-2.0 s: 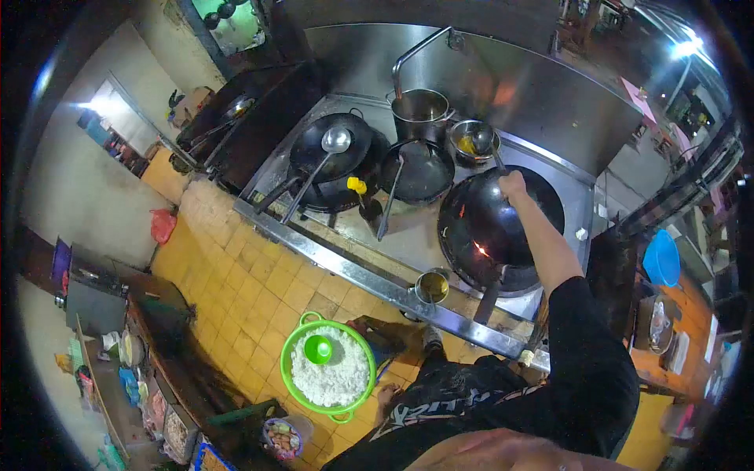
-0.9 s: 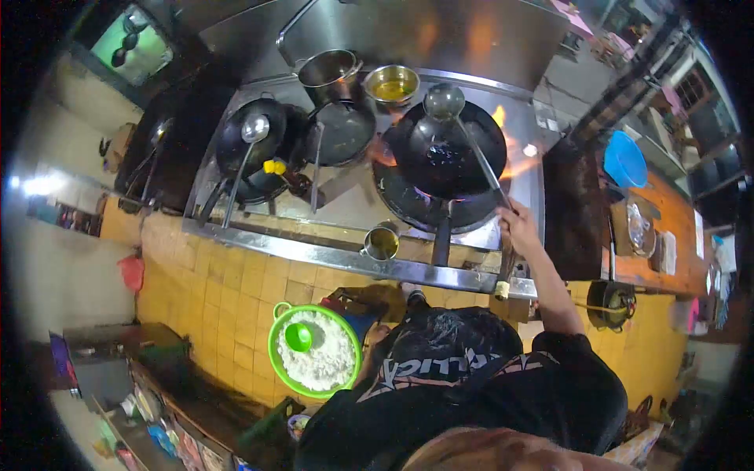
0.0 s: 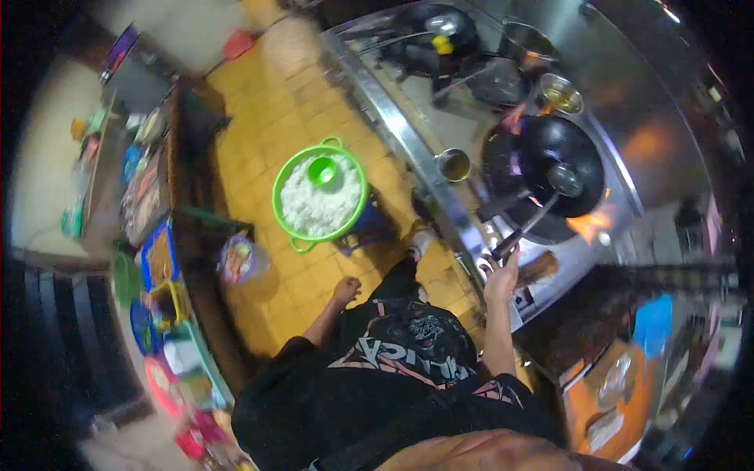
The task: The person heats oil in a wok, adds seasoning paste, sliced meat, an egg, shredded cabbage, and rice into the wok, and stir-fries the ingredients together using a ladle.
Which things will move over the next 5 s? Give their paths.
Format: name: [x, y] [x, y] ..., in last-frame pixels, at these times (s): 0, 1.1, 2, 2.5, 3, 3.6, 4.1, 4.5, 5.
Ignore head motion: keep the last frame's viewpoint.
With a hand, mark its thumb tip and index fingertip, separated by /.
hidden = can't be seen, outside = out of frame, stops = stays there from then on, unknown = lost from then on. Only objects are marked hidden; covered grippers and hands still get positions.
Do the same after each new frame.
long metal ladle with dark handle: [542, 212] hidden hidden hidden hidden [483, 204] stops
small metal spoon: hidden [232, 413] [227, 412] [227, 409] [208, 375] [518, 160] [544, 144] [234, 291] [212, 423]
left hand: [359, 280]/[360, 281] [300, 410]/[298, 408] [233, 422]/[238, 425] [228, 423]/[237, 428] [281, 382]/[285, 377] [300, 327]/[301, 327] [299, 346]/[302, 349] [245, 319]/[250, 311] [207, 412]/[208, 408]
right hand: [512, 249]/[506, 242] [309, 334]/[306, 327] [218, 421]/[216, 418] [213, 414]/[216, 411] [201, 372]/[205, 376] [513, 174]/[513, 173] [531, 168]/[532, 171] [244, 292]/[250, 293] [220, 383]/[223, 380]

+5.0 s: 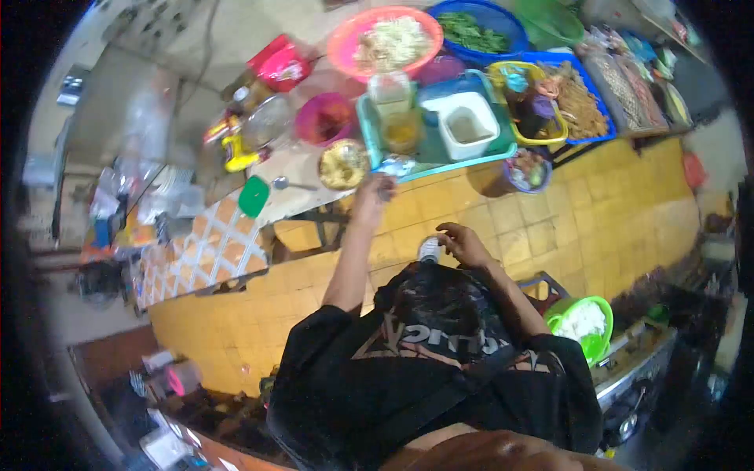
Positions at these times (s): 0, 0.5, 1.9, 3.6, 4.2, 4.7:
small metal spoon: [352, 170] [369, 152] hidden hidden hidden hidden
handful of pink sliced meat: hidden hidden [632, 120] [314, 313] outside outside
handful of pale diced meat: hidden hidden [607, 96] [547, 358] [522, 343] [521, 377]
left hand: [377, 171]/[385, 174] [365, 161]/[383, 163] [546, 219]/[541, 214] [540, 376]/[539, 372] [522, 381]/[520, 380] [510, 399]/[507, 396]
right hand: [442, 233]/[442, 226] [613, 109]/[617, 107] [643, 108]/[646, 102] [324, 315]/[314, 322] outside outside

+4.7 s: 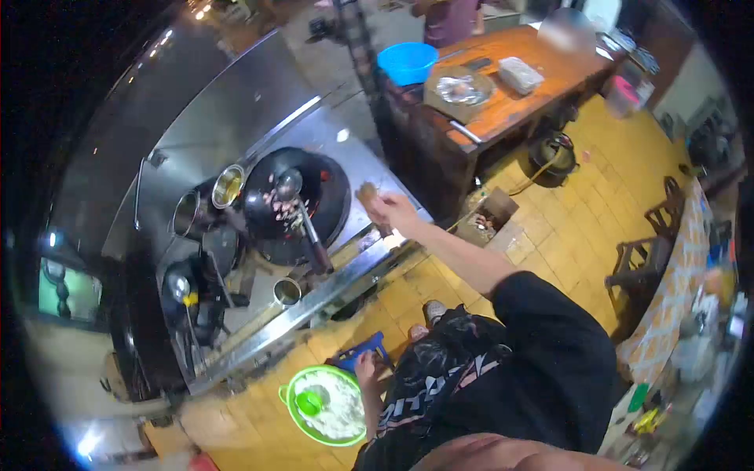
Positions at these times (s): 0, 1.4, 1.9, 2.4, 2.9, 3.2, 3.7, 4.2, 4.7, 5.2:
long metal ladle with dark handle: [304, 218] [304, 218] [304, 218] [304, 218] [305, 203] [300, 205] [299, 194] [306, 184] [312, 214] [312, 214]
handful of pale diced meat: [365, 363] [368, 268] [298, 273] [255, 219] [246, 221] [246, 221] hidden hidden hidden hidden
left hand: [373, 355]/[375, 353] [360, 253]/[363, 252] [293, 262]/[293, 266] [255, 223]/[259, 220] [291, 327]/[296, 323] [292, 337]/[295, 335] [279, 319]/[281, 319] [280, 317]/[282, 317] [312, 303]/[318, 304] [394, 338]/[397, 337]
right hand: [366, 199]/[366, 201] [475, 204]/[471, 183] [427, 171]/[432, 148] [342, 212]/[344, 201] [322, 223]/[322, 221] [336, 194]/[324, 187] [326, 196]/[329, 191] [330, 201]/[333, 192] [395, 135]/[397, 130] [451, 89]/[451, 89]

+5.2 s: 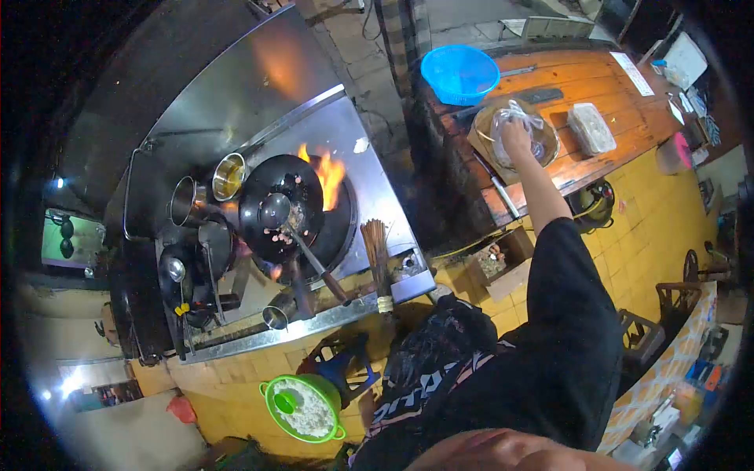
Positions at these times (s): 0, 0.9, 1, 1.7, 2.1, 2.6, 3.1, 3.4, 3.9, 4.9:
long metal ladle with dark handle: [304, 250] [304, 250] [304, 250] [304, 250] [304, 250] [304, 250] [304, 250] [304, 250] [304, 250] [299, 226]
brown egg: [514, 124] [482, 143] [445, 208] [395, 258] [254, 245] [259, 229] [333, 236] [478, 273] [448, 298] hidden
left hand: [366, 382]/[370, 380] [362, 388]/[364, 385] [362, 392]/[364, 388] [374, 415]/[377, 412] [358, 402]/[361, 398] [393, 413]/[397, 411] [337, 391]/[342, 392] [336, 378]/[340, 380] [345, 372]/[347, 372] [341, 390]/[349, 382]
right hand: [504, 130]/[505, 128] [486, 150]/[490, 144] [442, 199]/[439, 195] [381, 253]/[387, 248] [254, 243]/[256, 232] [257, 229]/[253, 214] [329, 208]/[342, 199] [492, 258]/[496, 247] [462, 271]/[469, 260] [333, 260]/[333, 245]

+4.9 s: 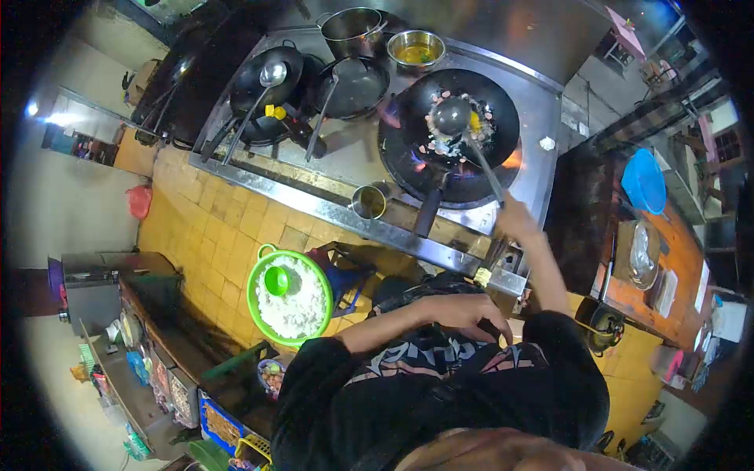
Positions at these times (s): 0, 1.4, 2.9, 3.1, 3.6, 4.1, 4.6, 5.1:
left hand: [492, 342]/[507, 339] [355, 339]/[353, 328] outside outside outside [374, 443]/[378, 441] [371, 445]/[376, 440] [379, 440]/[383, 436]
right hand: [501, 211]/[506, 199] [488, 206]/[492, 201] outside outside outside outside outside outside

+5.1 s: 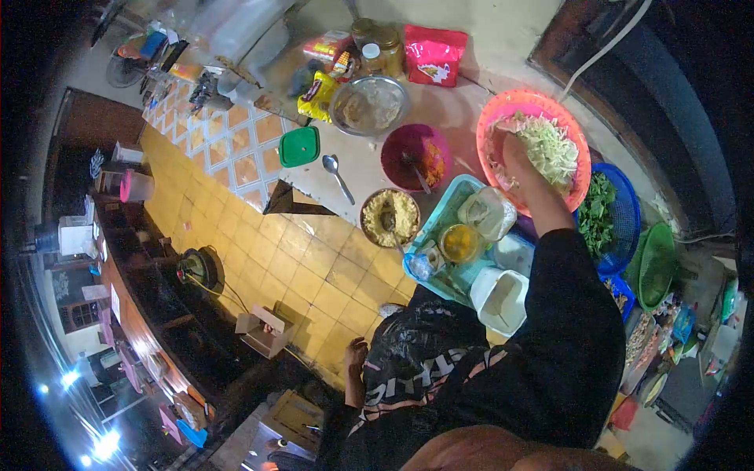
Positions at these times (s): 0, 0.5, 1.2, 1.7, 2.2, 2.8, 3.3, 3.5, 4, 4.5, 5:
handful of shredded cabbage: [511, 141] [515, 140] [329, 180] outside outside outside outside outside outside outside hidden
left hand: [365, 342]/[363, 334] [365, 352]/[365, 347] [358, 407]/[356, 402] [403, 444]/[404, 443] [417, 437]/[422, 435] [435, 463]/[442, 462] [432, 460]/[443, 465] [433, 455]/[441, 460] [437, 462]/[439, 462] outside outside
right hand: [500, 129]/[495, 132] [498, 139]/[496, 136] [313, 241]/[312, 238] outside outside outside outside outside outside outside outside

